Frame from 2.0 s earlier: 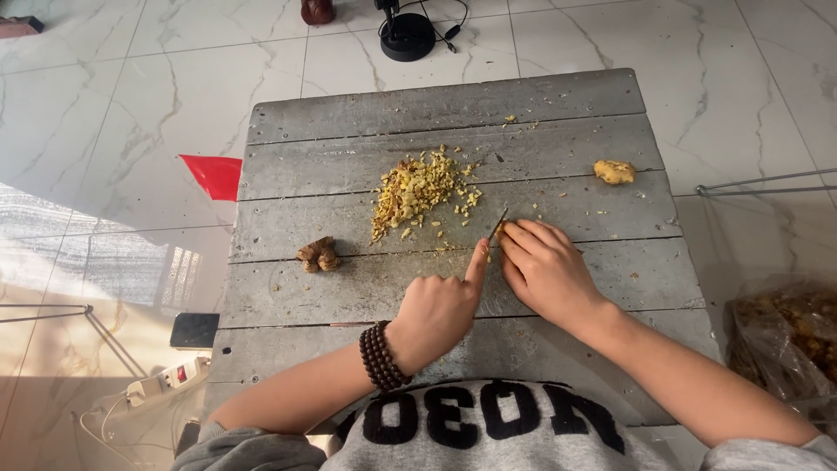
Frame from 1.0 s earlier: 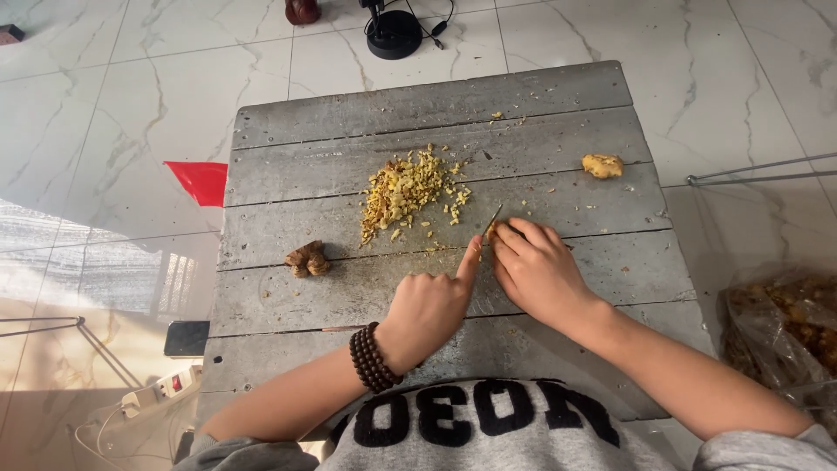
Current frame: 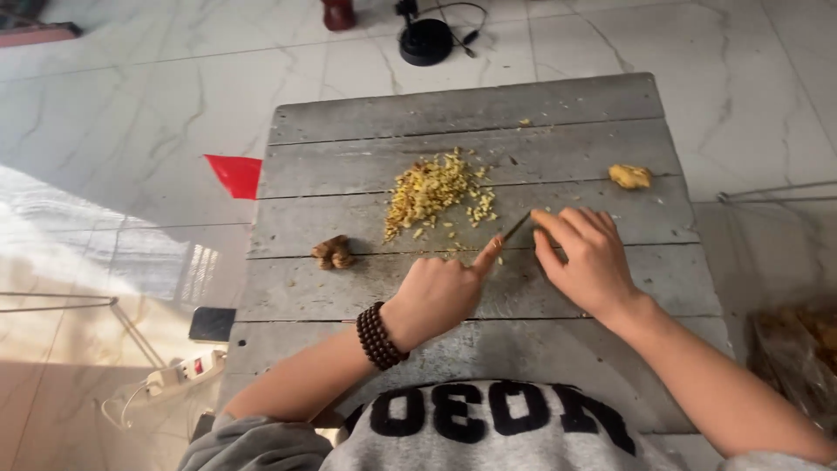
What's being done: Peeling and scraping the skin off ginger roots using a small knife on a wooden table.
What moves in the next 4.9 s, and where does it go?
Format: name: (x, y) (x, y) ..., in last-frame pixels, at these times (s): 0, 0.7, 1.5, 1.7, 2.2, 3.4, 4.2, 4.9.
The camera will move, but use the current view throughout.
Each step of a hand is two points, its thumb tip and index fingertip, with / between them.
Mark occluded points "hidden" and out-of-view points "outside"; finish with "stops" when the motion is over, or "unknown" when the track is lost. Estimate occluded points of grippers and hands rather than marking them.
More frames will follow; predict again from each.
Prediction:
small knife with yellow handle: (509, 233) (472, 205) (514, 220) (524, 238) (527, 268) (526, 264) (516, 254) (516, 254)
peeled yellow ginger piece: (629, 175) (622, 175) (536, 220) (536, 222) (528, 234) (516, 241) stops
left hand: (463, 287)/(496, 241) (437, 253)/(461, 208) (487, 261)/(506, 209) (500, 269)/(514, 220) (507, 287)/(518, 235) (505, 281)/(522, 235) (502, 274)/(507, 212) (499, 273)/(510, 220)
right hand: (537, 234)/(533, 220) (615, 193)/(628, 169) (554, 223)/(531, 193) (550, 229)/(529, 198) (544, 234)/(520, 212) (529, 255)/(505, 229) (530, 240)/(510, 230) (531, 240)/(515, 232)

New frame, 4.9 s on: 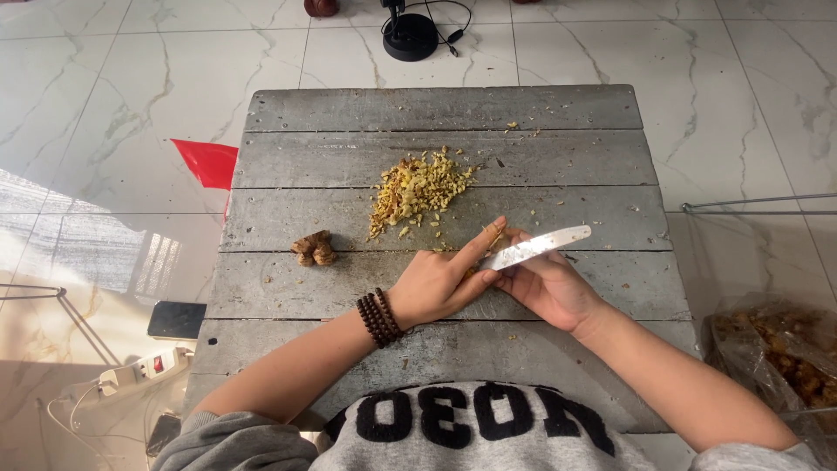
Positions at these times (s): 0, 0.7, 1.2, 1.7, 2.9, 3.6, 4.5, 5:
small knife with yellow handle: (506, 258) (506, 259) (510, 266) (489, 224) (497, 242) (521, 278) (504, 261) (510, 284)
peeled yellow ginger piece: (501, 243) (500, 244) (504, 253) (499, 256) (527, 248) (526, 249) (511, 248) (510, 265)
left hand: (488, 276)/(500, 223) (489, 276)/(499, 221) (488, 281)/(508, 233) (471, 249)/(486, 215) (479, 266)/(480, 203) (495, 296)/(512, 233) (487, 282)/(496, 221) (487, 299)/(506, 249)
right hand: (517, 244)/(501, 235) (517, 241)/(502, 243) (513, 247)/(502, 254) (509, 239)/(490, 261) (538, 230)/(516, 244) (539, 221)/(501, 238) (525, 238)/(494, 239) (527, 263)/(497, 251)

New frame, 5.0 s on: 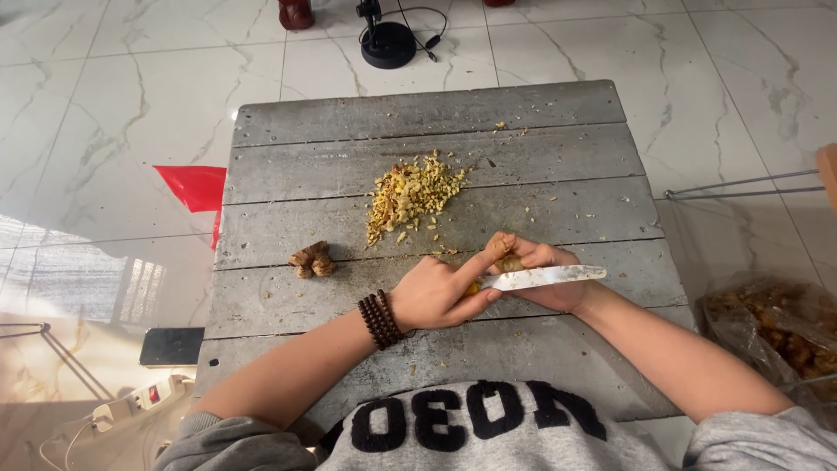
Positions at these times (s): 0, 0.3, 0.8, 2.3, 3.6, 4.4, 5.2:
small knife with yellow handle: (513, 280) (513, 286) (513, 271) (504, 246) (507, 249) (512, 272) (509, 252)
left hand: (491, 297)/(506, 246) (491, 298)/(511, 253) (490, 288)/(509, 247) (479, 268)/(493, 232) (483, 274)/(502, 228) (488, 290)/(508, 245) (485, 276)/(497, 222)
right hand: (525, 259)/(494, 249) (529, 262)/(494, 259) (520, 262)/(484, 251) (492, 267)/(492, 255) (495, 260)/(495, 249) (486, 289)/(497, 268) (490, 283)/(493, 265)

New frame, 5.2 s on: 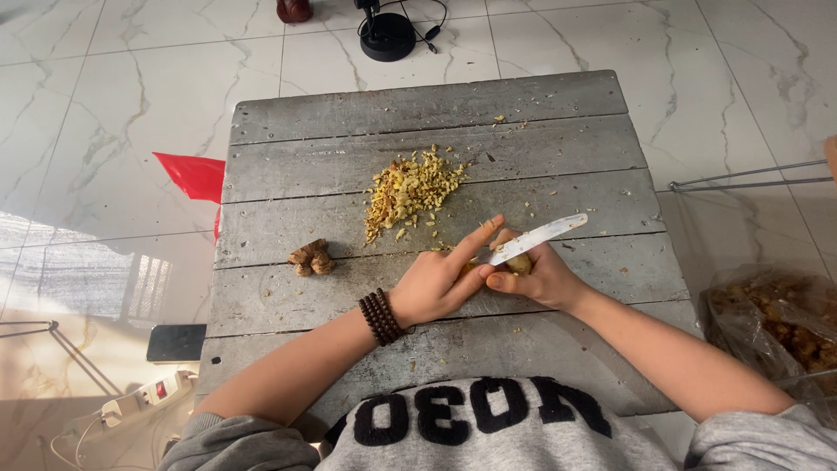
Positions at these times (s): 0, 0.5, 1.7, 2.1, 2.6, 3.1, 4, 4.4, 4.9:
peeled yellow ginger piece: (518, 260) (510, 242) (517, 250) (511, 241) (516, 249) stops
left hand: (486, 273)/(498, 218) (491, 278)/(498, 219) (486, 273)/(505, 225) (490, 277)/(505, 220) (489, 269)/(500, 216) (489, 273)/(499, 222) (487, 268)/(490, 230) (486, 271)/(488, 217) (487, 266)/(487, 247)
right hand: (492, 279)/(495, 261) (497, 276)/(498, 238) (501, 261)/(500, 256) (493, 271)/(501, 249) (489, 257)/(502, 259) (493, 257)/(505, 263) (492, 257)/(497, 255) (492, 254)/(499, 253) (487, 267)/(497, 264)

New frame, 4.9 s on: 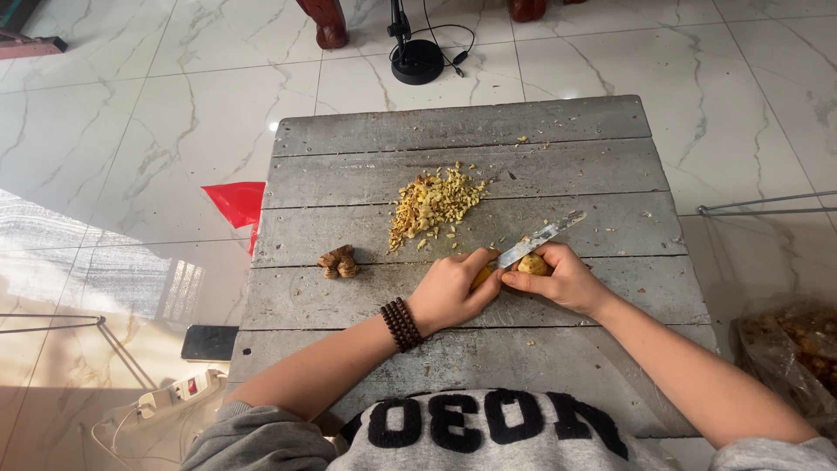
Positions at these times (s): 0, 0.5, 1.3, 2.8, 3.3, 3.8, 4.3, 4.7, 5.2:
small knife with yellow handle: (514, 254) (511, 251) (498, 241) (446, 238) (461, 246) (427, 224) (461, 215) (467, 219) (451, 216)
peeled yellow ginger piece: (531, 266) (535, 271) (535, 275) (599, 210) (583, 215) (543, 237) (520, 253) (513, 246) (516, 247)
left hand: (503, 278)/(503, 260) (501, 280)/(498, 256) (490, 269)/(487, 267) (426, 262)/(435, 249) (435, 268)/(445, 256) (405, 243)/(414, 228) (444, 238)/(449, 228) (444, 238)/(452, 227) (439, 239)/(438, 240)
right hand: (503, 280)/(512, 277) (507, 289)/(510, 266) (508, 285)/(507, 251) (569, 211)/(589, 198) (557, 222)/(578, 203) (526, 252)/(540, 217) (513, 268)/(511, 239) (512, 261)/(503, 245) (511, 271)/(510, 237)

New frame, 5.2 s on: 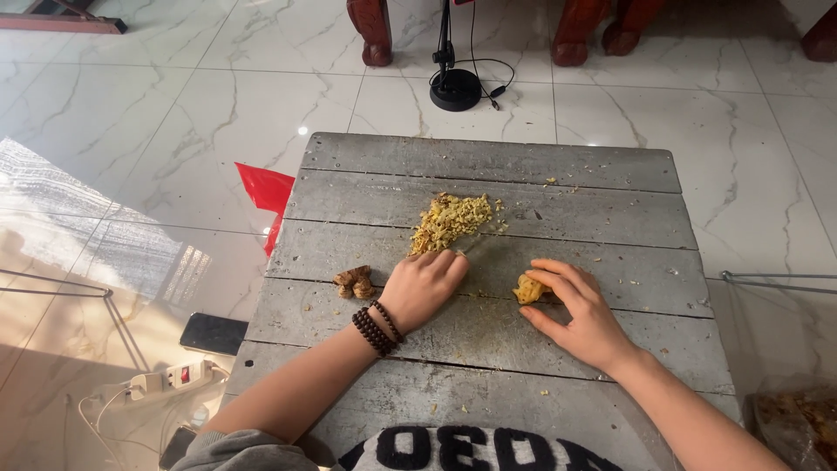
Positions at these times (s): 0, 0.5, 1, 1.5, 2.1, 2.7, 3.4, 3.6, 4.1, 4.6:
small knife with yellow handle: (471, 247) (471, 241) (477, 241) (498, 268) (501, 268) (509, 290) (512, 295) (503, 292) (519, 290) (525, 286)
left hand: (455, 268)/(454, 269) (451, 267)/(453, 263) (468, 257)/(468, 224) (486, 300)/(481, 278) (485, 290)/(489, 287) (478, 334)/(489, 321) (487, 337)/(493, 324) (468, 346)/(490, 307) (479, 341)/(519, 293) (487, 333)/(524, 287)
right hand: (524, 312)/(527, 277) (530, 301)/(531, 276) (530, 296)/(535, 274) stops

